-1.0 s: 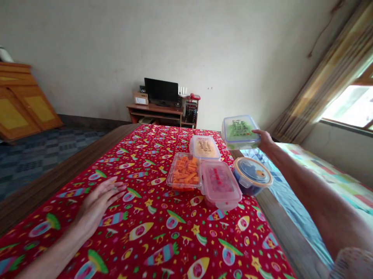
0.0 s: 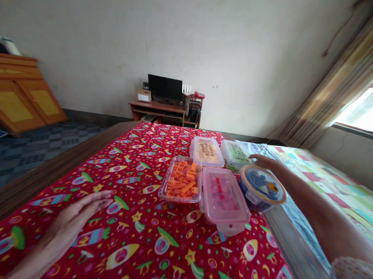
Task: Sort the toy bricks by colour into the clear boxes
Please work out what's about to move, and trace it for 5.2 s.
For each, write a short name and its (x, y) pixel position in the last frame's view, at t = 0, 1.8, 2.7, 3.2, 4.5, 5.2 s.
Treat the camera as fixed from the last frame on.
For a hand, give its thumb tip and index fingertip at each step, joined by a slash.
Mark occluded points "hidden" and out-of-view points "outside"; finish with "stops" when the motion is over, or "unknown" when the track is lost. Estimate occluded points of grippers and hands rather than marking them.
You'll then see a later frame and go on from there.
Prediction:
clear box of orange bricks: (182, 181) (182, 181) (182, 181) (182, 181) (182, 181) (160, 192)
left hand: (107, 201)/(107, 195) (110, 203)/(116, 197) (115, 202)/(122, 199) (138, 206)/(150, 206) (146, 190)/(156, 188) (146, 188)/(138, 198)
right hand: (249, 155)/(248, 158) (231, 162)/(229, 161) (221, 176)/(214, 174) (156, 260)/(144, 253) (158, 263)/(144, 255) (161, 274)/(146, 267)

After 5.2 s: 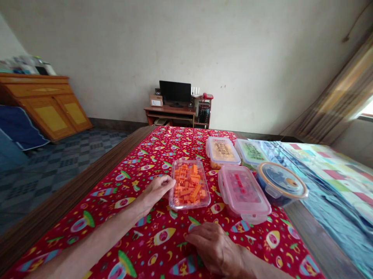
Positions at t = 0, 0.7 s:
clear box of orange bricks: (189, 185) (174, 203)
left hand: (179, 181)/(172, 190) (160, 202)/(153, 211)
right hand: (198, 250)/(185, 245) (195, 202)/(198, 216)

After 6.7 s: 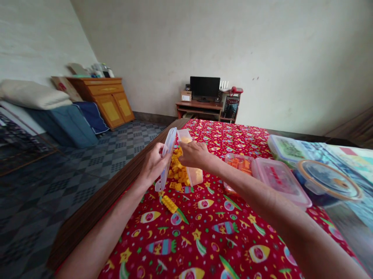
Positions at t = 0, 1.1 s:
clear box for yellow bricks: (189, 159) (187, 138)
right hand: (180, 158)/(179, 149) (189, 150)/(183, 142)

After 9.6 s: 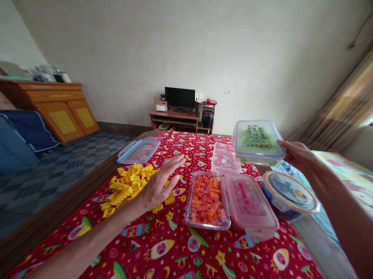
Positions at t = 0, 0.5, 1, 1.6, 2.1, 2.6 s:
clear box for green bricks: (256, 146) (183, 200) (162, 201) (171, 203) (177, 173) (171, 177)
blue-rimmed lid of the green brick box: (257, 138) (183, 188) (160, 185) (152, 186) (110, 169) (87, 181)
bunch of green bricks: (256, 142) (181, 194) (163, 203) (178, 202) (175, 171) (166, 180)
left hand: (178, 177)/(186, 161) (157, 193)/(163, 179) unknown
right hand: (276, 143)/(277, 149) (208, 187)/(208, 196) (182, 185)/(191, 190) (189, 183)/(184, 174) (188, 158)/(184, 152) (161, 161)/(159, 156)

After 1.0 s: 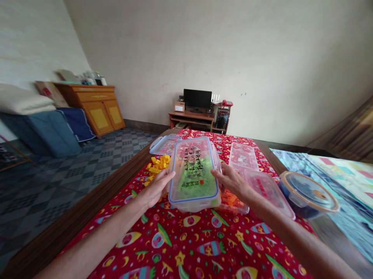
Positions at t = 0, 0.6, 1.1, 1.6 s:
clear box for green bricks: (195, 181) (198, 186) (203, 163) (198, 166)
blue-rimmed lid of the green brick box: (194, 169) (184, 171) (157, 154) (145, 160)
bunch of green bricks: (196, 182) (204, 186) (201, 161) (194, 167)
right hand: (211, 170)/(217, 176) (213, 172)/(209, 164) (213, 151)/(209, 146) (191, 152)/(188, 148)

